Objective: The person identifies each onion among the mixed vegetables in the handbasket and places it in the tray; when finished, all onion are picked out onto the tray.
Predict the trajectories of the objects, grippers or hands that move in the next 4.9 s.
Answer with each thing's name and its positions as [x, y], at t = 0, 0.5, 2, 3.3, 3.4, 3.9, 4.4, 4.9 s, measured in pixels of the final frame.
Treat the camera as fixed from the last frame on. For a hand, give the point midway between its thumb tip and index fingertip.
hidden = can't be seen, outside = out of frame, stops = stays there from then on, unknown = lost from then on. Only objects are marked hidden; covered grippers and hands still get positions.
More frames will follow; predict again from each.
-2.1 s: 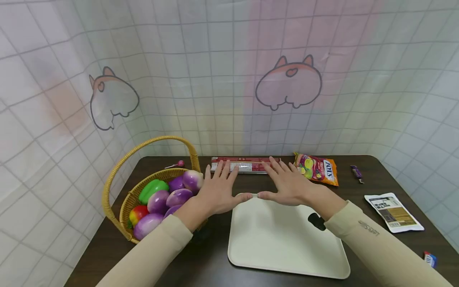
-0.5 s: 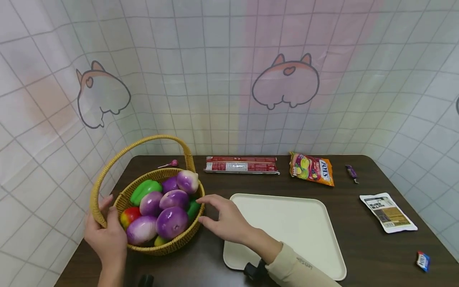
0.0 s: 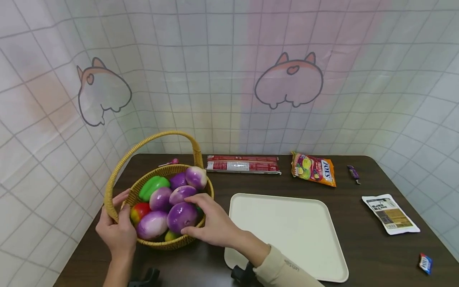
purple and white onion: [182, 218] [180, 224] [252, 197] [251, 203] [250, 203] [243, 203] stops
left hand: [130, 197] [132, 206] stops
right hand: [184, 212] [178, 220] [244, 194] [245, 199] [244, 199] [239, 199] [241, 195] [224, 187]

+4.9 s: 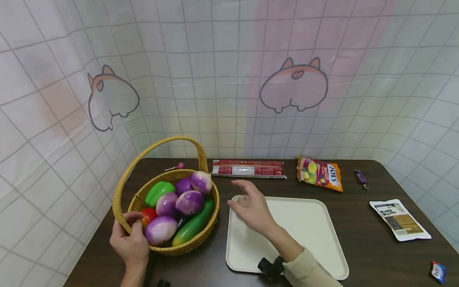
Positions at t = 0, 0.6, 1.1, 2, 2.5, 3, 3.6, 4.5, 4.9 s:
deep purple onion: [161, 230] [161, 230] [160, 230] [159, 232] [162, 233] [195, 222] [236, 211] [272, 199] [282, 202]
right hand: [230, 191] [171, 219] [162, 226] [160, 230] [160, 229] [192, 221] [229, 206] [265, 194] [275, 195]

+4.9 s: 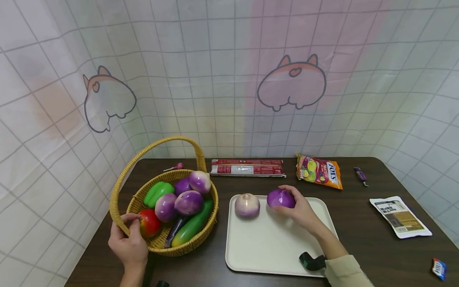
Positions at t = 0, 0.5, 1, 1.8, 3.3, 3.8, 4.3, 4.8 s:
white and purple onion: [199, 183] [199, 183] [199, 183] [199, 183] [202, 183] [219, 188] [254, 200] [306, 204]
right hand: [274, 194] [274, 202] [276, 198] [251, 189] [203, 179] [219, 184] [251, 198] [297, 201]

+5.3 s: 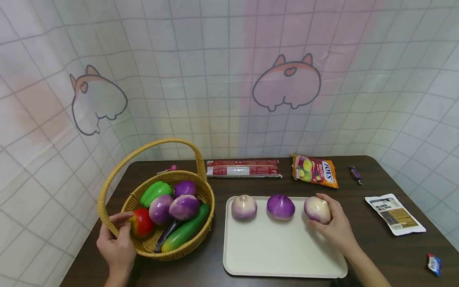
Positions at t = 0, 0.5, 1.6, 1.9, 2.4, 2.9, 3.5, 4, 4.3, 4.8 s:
white and purple onion: [317, 210] [309, 216] [310, 211] stops
right hand: [308, 205] [301, 212] [305, 203] [309, 202] [315, 199] [290, 193] [207, 198] [181, 197] [180, 204] [188, 202]

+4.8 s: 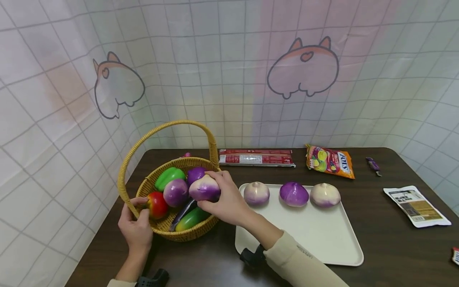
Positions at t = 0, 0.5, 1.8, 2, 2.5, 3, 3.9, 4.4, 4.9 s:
white and purple onion: [204, 190] [234, 198] [268, 214] [267, 216] [261, 219] [259, 221] [263, 220] stops
right hand: [202, 186] [229, 193] [263, 208] [260, 211] [257, 216] [256, 220] [241, 197] [196, 186] [183, 182]

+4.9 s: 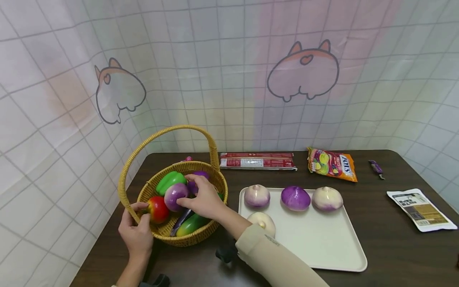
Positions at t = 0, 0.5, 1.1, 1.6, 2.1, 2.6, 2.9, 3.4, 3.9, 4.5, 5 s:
white and purple onion: [176, 198] [178, 198] [178, 202] [178, 206] [182, 204] [191, 208] [201, 210] [222, 211] [263, 213] [298, 219] [301, 226]
right hand: [184, 186] [178, 190] [178, 197] [176, 202] [179, 198] [188, 203] [197, 205] [218, 205] [259, 207] [294, 211] [295, 217]

